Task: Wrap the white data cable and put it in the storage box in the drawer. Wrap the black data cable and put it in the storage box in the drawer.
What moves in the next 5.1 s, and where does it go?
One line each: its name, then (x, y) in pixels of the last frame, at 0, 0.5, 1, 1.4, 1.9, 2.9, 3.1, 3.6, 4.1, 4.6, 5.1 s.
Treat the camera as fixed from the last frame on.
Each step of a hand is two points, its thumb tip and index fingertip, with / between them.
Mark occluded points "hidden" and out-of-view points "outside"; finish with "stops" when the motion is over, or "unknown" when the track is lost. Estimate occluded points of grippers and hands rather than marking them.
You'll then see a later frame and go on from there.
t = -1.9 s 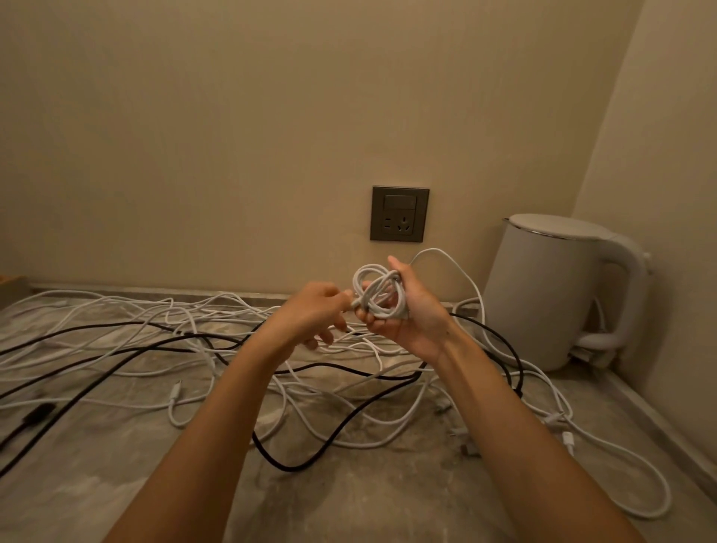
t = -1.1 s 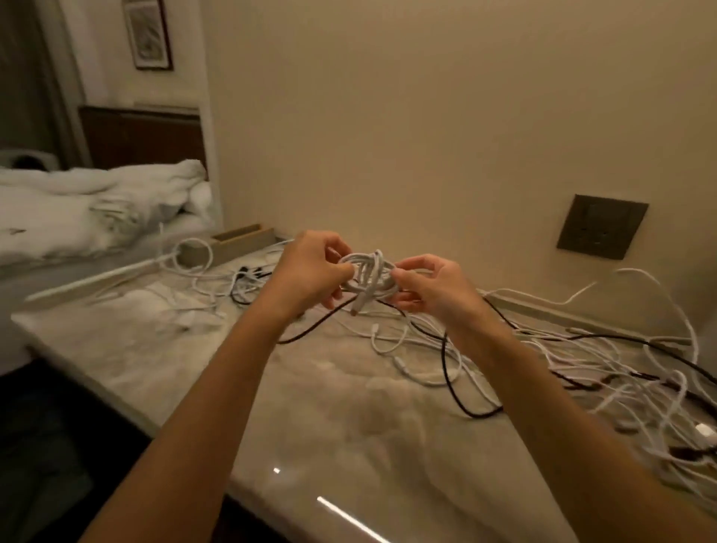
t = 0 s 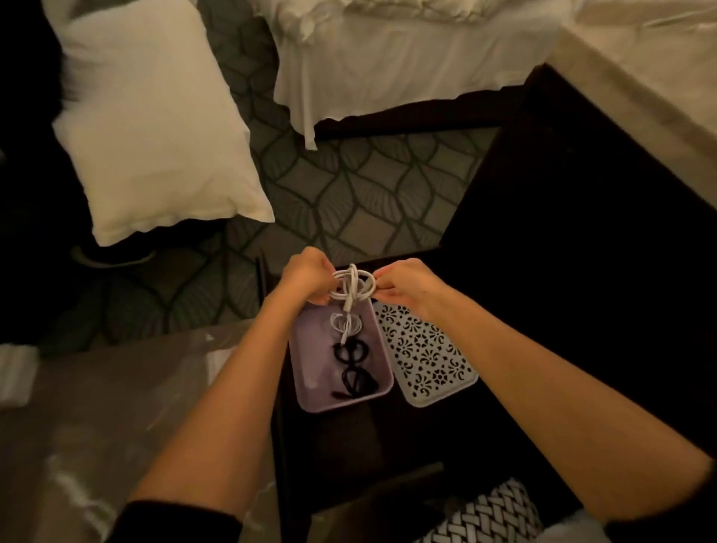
white data cable: (352, 286) (325, 340) (321, 368) (320, 367) (325, 375) (352, 370) hidden hidden hidden hidden hidden
left hand: (334, 287)/(337, 282) (307, 346)/(309, 338) (313, 354)/(314, 354) (316, 349)/(317, 348) (328, 369)/(328, 370) (425, 217)/(416, 219) (554, 118)/(544, 130) outside unknown
right hand: (377, 289)/(369, 285) (353, 345)/(342, 344) (358, 372)/(339, 373) (358, 370)/(341, 364) (360, 375)/(343, 369) (453, 240)/(444, 227) (620, 127)/(611, 105) unknown

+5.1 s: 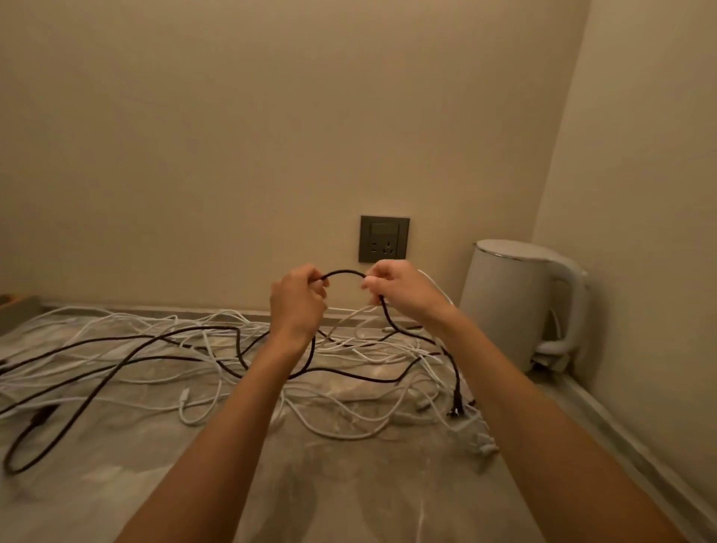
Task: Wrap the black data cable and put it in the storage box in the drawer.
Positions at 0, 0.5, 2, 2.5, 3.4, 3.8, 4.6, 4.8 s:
black data cable: (343, 272) (335, 245) (384, 323) (374, 309) (380, 317) (397, 304) (378, 306) (374, 313)
left hand: (313, 279)/(328, 284) (312, 281)/(299, 245) (378, 329)/(388, 345) (360, 302)/(352, 320) (367, 310)/(372, 328) (381, 330)/(376, 350) (360, 281)/(352, 291) (356, 291)/(361, 304)
right hand: (362, 274)/(357, 286) (380, 280)/(378, 299) (415, 247)/(406, 278) (385, 249)/(358, 296) (414, 249)/(396, 281) (419, 253)/(393, 289) (383, 257)/(384, 310) (390, 255)/(381, 299)

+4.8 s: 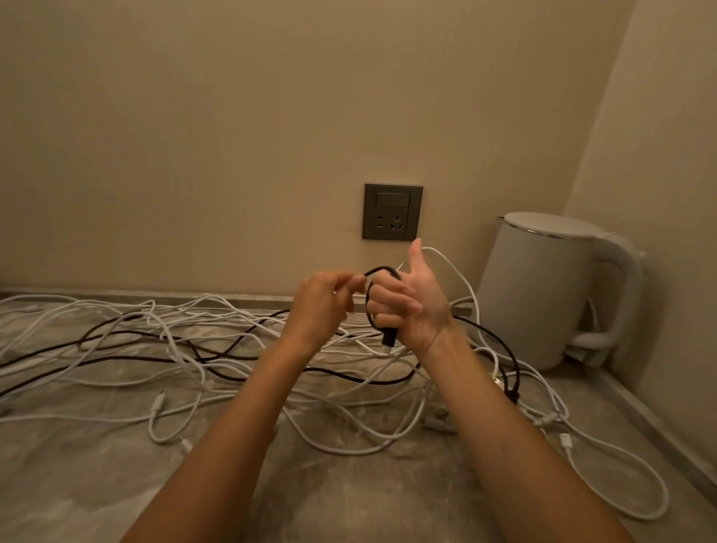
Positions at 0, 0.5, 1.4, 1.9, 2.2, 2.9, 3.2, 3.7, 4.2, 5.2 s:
black data cable: (381, 298) (408, 286) (384, 291) (379, 294) (381, 299) (377, 294) (363, 281) (341, 269) (361, 273) (384, 257)
left hand: (361, 276)/(367, 292) (398, 332)/(395, 350) (375, 259)/(360, 288) (371, 260)/(381, 294) (371, 262)/(375, 291) (359, 269)/(357, 278) (340, 258)/(341, 271) (317, 246)/(319, 264) (333, 236)/(336, 253) (363, 280)/(366, 303)
right hand: (403, 233)/(394, 289) (451, 234)/(411, 264) (390, 229)/(400, 302) (395, 227)/(409, 293) (420, 238)/(396, 285) (407, 233)/(386, 279) (374, 244)/(370, 268) (362, 255)/(347, 270) (379, 254)/(365, 272) (402, 243)/(400, 246)

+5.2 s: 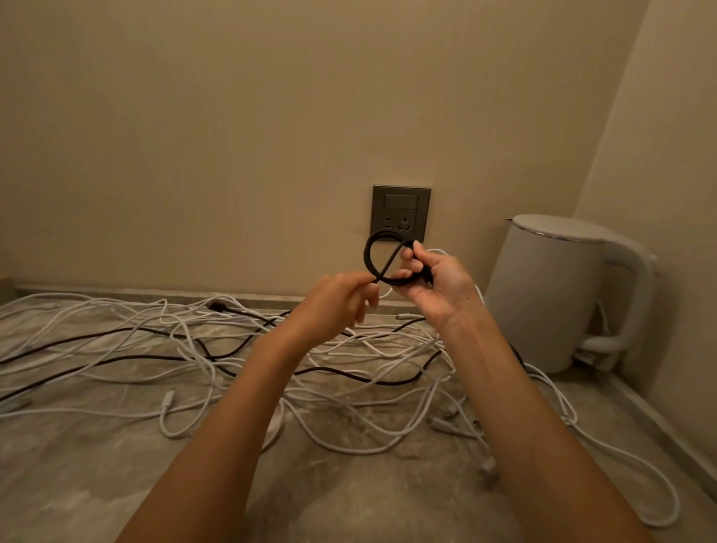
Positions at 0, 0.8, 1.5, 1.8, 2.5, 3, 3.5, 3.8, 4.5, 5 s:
black data cable: (392, 259) (390, 264) (376, 321) (384, 275) (394, 252) (381, 305) (384, 294) (400, 260) (396, 246) (392, 257)
left hand: (371, 281)/(374, 304) (378, 304)/(373, 330) (362, 276)/(352, 287) (371, 246)/(373, 267) (378, 273)/(374, 301) (350, 298)/(352, 309) (370, 246)/(369, 261) (382, 249)/(387, 261) (379, 276)/(380, 259) (384, 265)/(388, 258)
right hand: (410, 245)/(408, 247) (401, 246)/(403, 251) (368, 295)/(370, 313) (390, 252)/(380, 272) (410, 238)/(405, 237) (384, 281)/(393, 296) (383, 271)/(378, 287) (409, 241)/(398, 248) (409, 235)/(400, 232) (388, 261)/(371, 261)

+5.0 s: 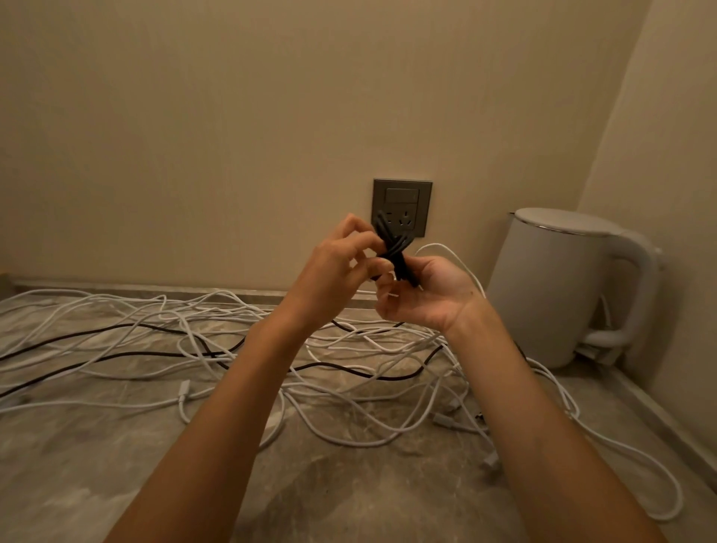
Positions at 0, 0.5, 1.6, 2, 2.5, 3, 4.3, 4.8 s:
black data cable: (393, 251) (386, 266) (384, 278) (380, 285) (379, 269) (364, 260) (242, 316) hidden
left hand: (385, 260)/(389, 252) (382, 261)/(368, 255) (376, 267)/(375, 257) (366, 269)/(369, 260) (358, 272)/(372, 254) (379, 271)/(354, 258) (228, 295)/(235, 287) outside
right hand: (389, 255)/(372, 255) (381, 281)/(375, 282) (370, 287)/(380, 297) (367, 299)/(370, 301) (385, 270)/(377, 283) (378, 251)/(361, 266) (268, 320)/(273, 308) outside

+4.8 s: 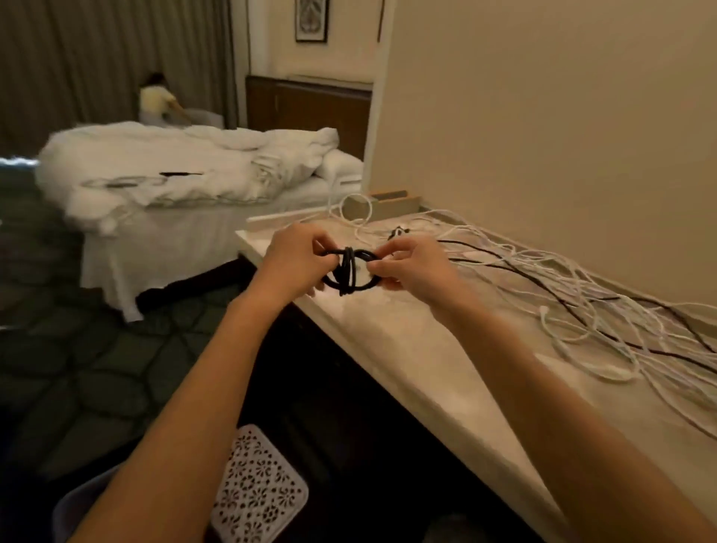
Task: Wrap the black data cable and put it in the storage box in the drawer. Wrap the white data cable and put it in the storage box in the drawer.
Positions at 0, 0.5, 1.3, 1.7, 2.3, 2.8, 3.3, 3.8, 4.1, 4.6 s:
black data cable: (351, 271) (135, 407) (103, 540) outside outside outside hidden hidden hidden hidden
left hand: (329, 259)/(335, 257) (126, 409)/(128, 398) outside/(100, 533) outside/(100, 537) outside/(102, 539) (108, 496)/(107, 501) (222, 295)/(230, 300) (526, 283)/(521, 291) outside/(716, 366) outside
right hand: (362, 272)/(365, 265) (164, 396)/(163, 391) (153, 519)/(135, 521) (141, 538)/(136, 539) (152, 533)/(135, 539) (161, 492)/(155, 502) (268, 299)/(250, 302) (601, 307)/(577, 298) outside outside

